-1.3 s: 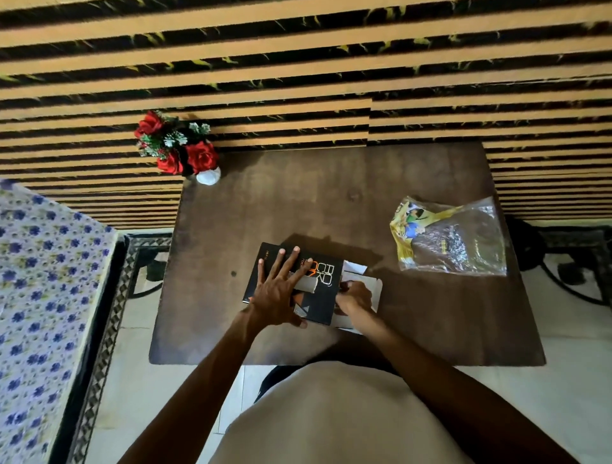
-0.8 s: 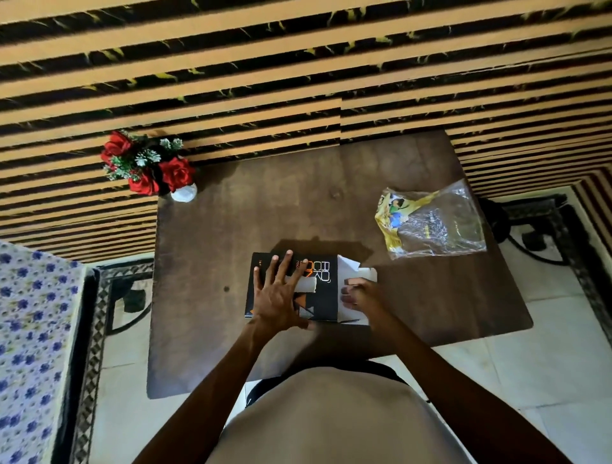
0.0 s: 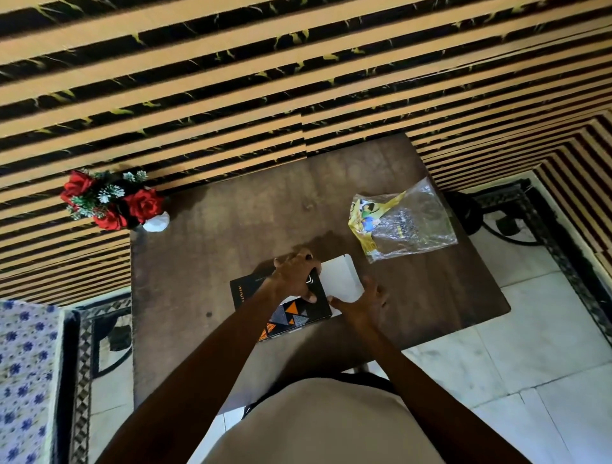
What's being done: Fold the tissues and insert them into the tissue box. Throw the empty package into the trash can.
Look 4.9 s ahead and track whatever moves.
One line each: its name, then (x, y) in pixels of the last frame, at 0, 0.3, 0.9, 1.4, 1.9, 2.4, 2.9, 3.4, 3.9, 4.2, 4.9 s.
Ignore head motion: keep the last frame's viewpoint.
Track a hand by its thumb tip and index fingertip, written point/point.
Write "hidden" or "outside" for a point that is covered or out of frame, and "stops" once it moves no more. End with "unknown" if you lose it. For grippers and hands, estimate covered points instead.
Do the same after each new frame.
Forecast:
black tissue box with orange triangles: (281, 301) (280, 302) (281, 297) (279, 296) (268, 197) (264, 175) (265, 176) (265, 176) (265, 176) (265, 176) hidden
clear and yellow plastic package: (402, 223) (402, 223) (402, 223) (402, 223) (402, 223) (402, 223) (395, 223) (423, 217) (488, 198) (532, 178) (473, 207)
left hand: (314, 303)/(316, 274) (313, 303)/(316, 273) (299, 290)/(261, 255) (256, 285)/(257, 291) (255, 218)/(238, 197) (241, 197)/(231, 171) (345, 219)/(330, 208) (419, 218)/(414, 211) (505, 213)/(493, 186) (544, 189)/(537, 161) (467, 208)/(466, 204)
right hand: (328, 298)/(361, 281) (319, 302)/(345, 279) (328, 286)/(332, 276) (315, 285)/(317, 281) (289, 208)/(301, 202) (284, 179)/(300, 172) (387, 214)/(396, 200) (433, 202)/(435, 188) (509, 179)/(506, 158) (567, 186)/(552, 145) (477, 200)/(484, 201)

